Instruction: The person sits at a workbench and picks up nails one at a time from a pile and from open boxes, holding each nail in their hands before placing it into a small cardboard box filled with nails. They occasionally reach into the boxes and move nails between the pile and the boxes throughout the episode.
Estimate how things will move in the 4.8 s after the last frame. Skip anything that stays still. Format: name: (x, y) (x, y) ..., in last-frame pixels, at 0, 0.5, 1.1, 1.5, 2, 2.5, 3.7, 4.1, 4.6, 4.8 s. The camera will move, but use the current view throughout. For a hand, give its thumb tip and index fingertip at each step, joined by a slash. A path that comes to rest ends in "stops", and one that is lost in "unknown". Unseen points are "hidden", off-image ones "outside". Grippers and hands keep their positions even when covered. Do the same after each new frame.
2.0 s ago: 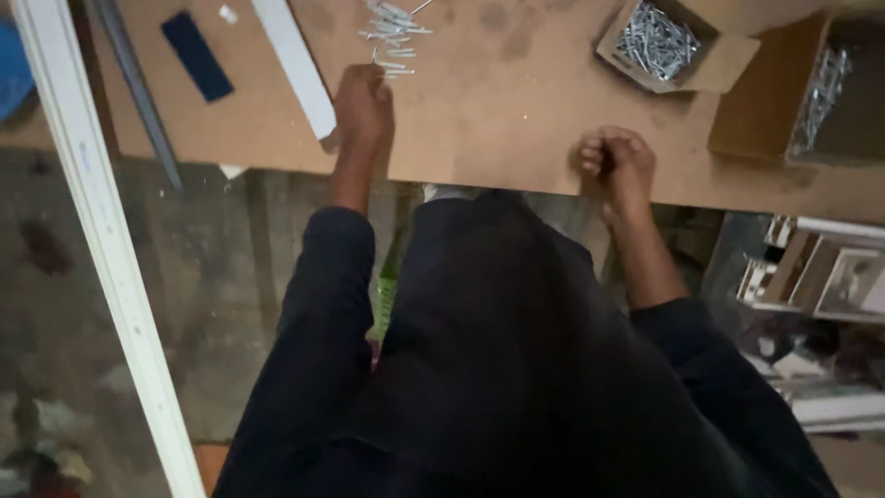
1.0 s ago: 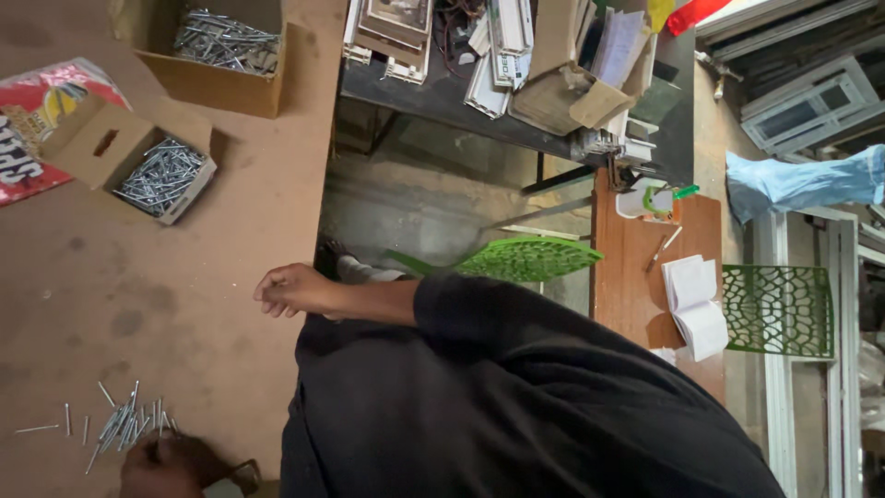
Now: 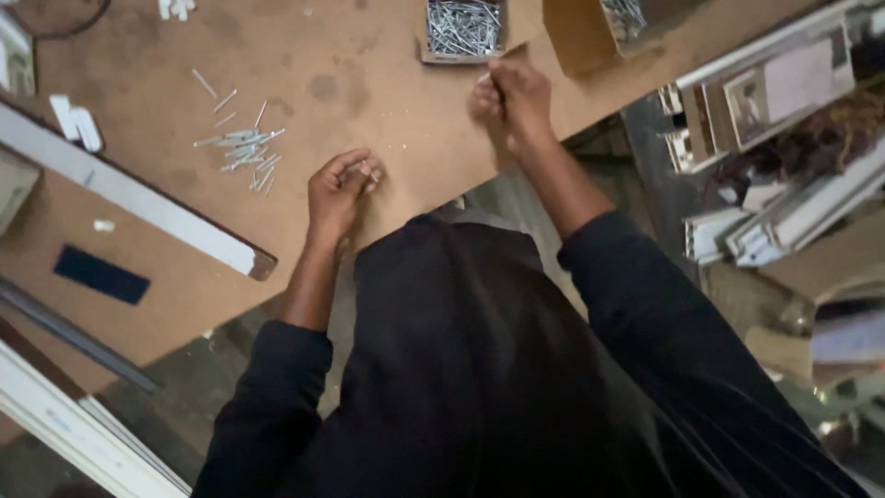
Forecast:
silver nail: hidden hidden hidden hidden hidden hidden (443, 156) (468, 134) (474, 140) (482, 120)
few silver nails: hidden hidden hidden hidden hidden hidden (430, 152) (436, 151) (445, 153) (449, 149)
left hand: (370, 165)/(370, 151) (449, 142)/(444, 136) (411, 172)/(403, 162) (322, 191)/(314, 185) (273, 175)/(265, 172) (277, 173)/(271, 168) (439, 157)/(442, 154) (443, 160)/(449, 154) (453, 163)/(457, 157) (460, 159)/(463, 157)
right hand: (486, 54)/(481, 67) (479, 101)/(469, 104) (492, 16)/(486, 8) (490, 98)/(485, 97) (476, 141)/(472, 139) (470, 148)/(466, 149) (446, 163)/(439, 158) (478, 139)/(468, 143) (485, 144)/(480, 143) (491, 127)/(488, 123)

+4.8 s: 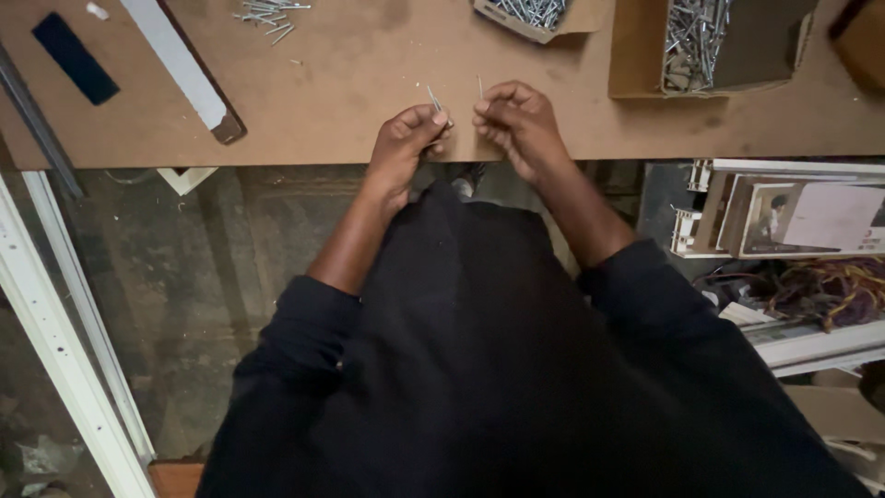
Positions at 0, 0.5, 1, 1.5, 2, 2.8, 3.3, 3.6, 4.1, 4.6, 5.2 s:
few silver nails: (436, 101) (434, 113) (449, 109) (426, 108) (463, 111) hidden hidden hidden hidden hidden hidden
left hand: (440, 116)/(447, 117) (442, 127)/(447, 130) (456, 124)/(459, 122) (433, 124)/(440, 122) (455, 124)/(462, 125) (295, 58)/(288, 46) (426, 106)/(422, 99) (464, 126)/(463, 111) (402, 153)/(401, 145) (373, 112)/(375, 108) outside
right hand: (486, 100)/(486, 94) (515, 70)/(517, 57) (485, 114)/(484, 106) (512, 16)/(515, 2) (466, 102)/(459, 104) (507, 74)/(505, 78) (473, 118)/(465, 123) (531, 103)/(509, 102) outside (477, 106)/(472, 105) (418, 154)/(418, 158)

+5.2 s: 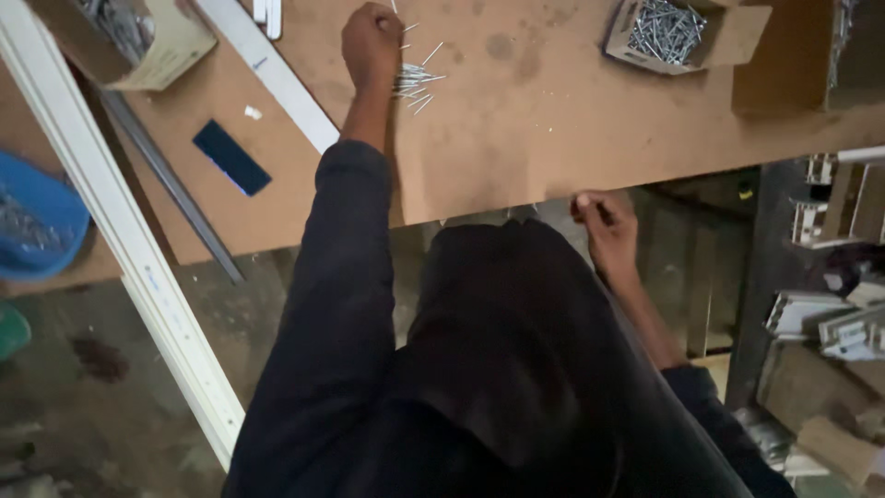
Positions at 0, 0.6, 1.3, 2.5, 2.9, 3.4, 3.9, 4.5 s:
handful of silver nails: hidden hidden hidden hidden (347, 71) (409, 88) (556, 142) (633, 183)
left hand: (398, 5)/(395, 6) (396, 5)/(390, 12) (411, 32)/(409, 18) (399, 36)/(396, 36) (354, 38)/(353, 28) (386, 71)/(410, 45) (555, 138)/(559, 107) (649, 182)/(630, 159)
right hand: (585, 199)/(578, 201) (585, 225)/(579, 226) (563, 222)/(561, 219) (554, 230)/(552, 228) (557, 231)/(556, 229) (559, 222)/(556, 220) (613, 191)/(607, 188) (679, 166)/(667, 153)

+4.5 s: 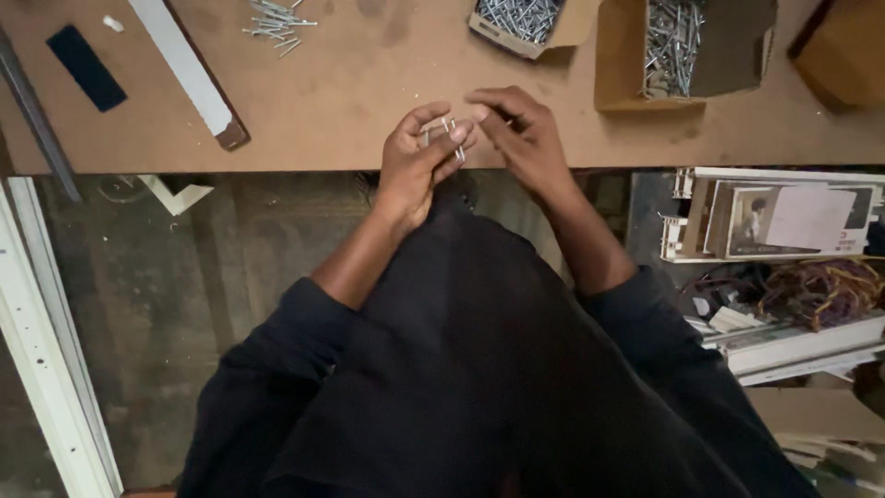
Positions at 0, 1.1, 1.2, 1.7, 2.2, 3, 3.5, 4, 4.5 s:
handful of silver nails: (448, 136) (419, 165) (408, 166) (303, 125) (298, 117) (309, 114) (332, 130) (421, 117) (423, 139)
silver nail: hidden (470, 156) (456, 150) (343, 121) (331, 110) (342, 127) (412, 108) (476, 109) (462, 145)
left hand: (457, 131)/(450, 113) (431, 142)/(441, 136) (420, 140)/(429, 140) (330, 99)/(332, 101) (324, 83)/(323, 97) (318, 77)/(326, 96) (342, 94)/(355, 111) (455, 112)/(459, 109) (455, 136)/(457, 141)
right hand: (480, 115)/(473, 103) (492, 157)/(489, 148) (478, 155)/(477, 146) (348, 135)/(353, 126) (341, 133)/(337, 127) (341, 139)/(345, 130) (409, 110)/(421, 88) (486, 113)/(488, 102) (468, 152)/(468, 137)

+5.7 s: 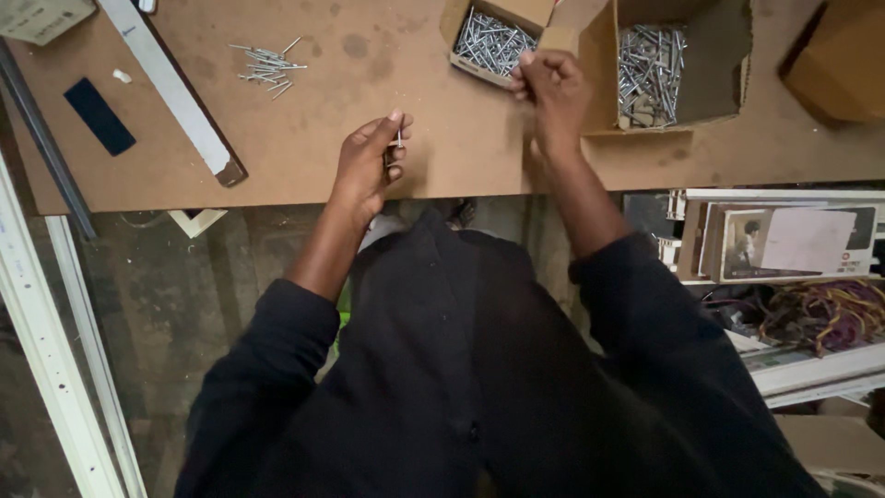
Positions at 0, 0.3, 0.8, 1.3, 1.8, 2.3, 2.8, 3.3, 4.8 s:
small cardboard box of nails: (494, 44) (494, 44) (496, 47) (444, 105) (441, 111) (438, 109) stops
handful of silver nails: (397, 141) (394, 146) (392, 155) (392, 189) (398, 179) (404, 170) (408, 193) (411, 189) hidden
left hand: (395, 117)/(408, 125) (393, 123)/(403, 129) (384, 137)/(398, 139) (394, 162)/(401, 154) (404, 123)/(394, 81) (405, 146)/(407, 140) (415, 157)/(417, 144) (403, 166)/(405, 150) (362, 212)/(368, 203)
right hand: (525, 53)/(525, 56) (500, 23)/(503, 18) (488, 81)/(494, 72) (445, 141)/(447, 131) (468, 161)/(492, 102) (480, 162)/(481, 150) (450, 161)/(450, 153) (445, 149)/(443, 138) (413, 141)/(414, 97)

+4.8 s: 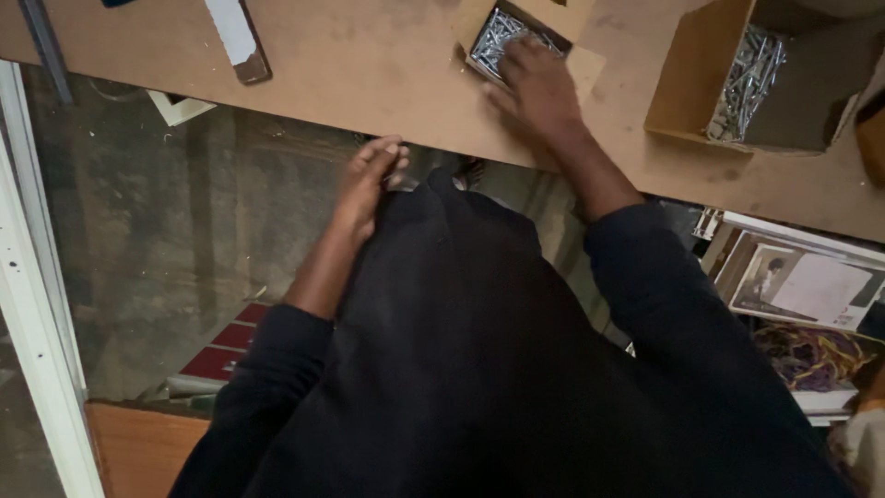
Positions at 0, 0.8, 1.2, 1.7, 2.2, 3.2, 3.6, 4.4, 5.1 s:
left hand: (393, 149)/(399, 140) (509, 69)/(521, 48) (510, 53)/(513, 50) (509, 57)/(513, 53) (513, 65)/(505, 60) (508, 51)/(513, 45) (509, 56)/(512, 44) outside outside
right hand: (473, 85)/(487, 33) (506, 71)/(521, 41) (497, 89)/(524, 48) (508, 97)/(527, 70) (511, 76)/(535, 43) (532, 66)/(547, 60) (539, 64)/(544, 56) (510, 76)/(526, 58) (404, 111)/(409, 106)

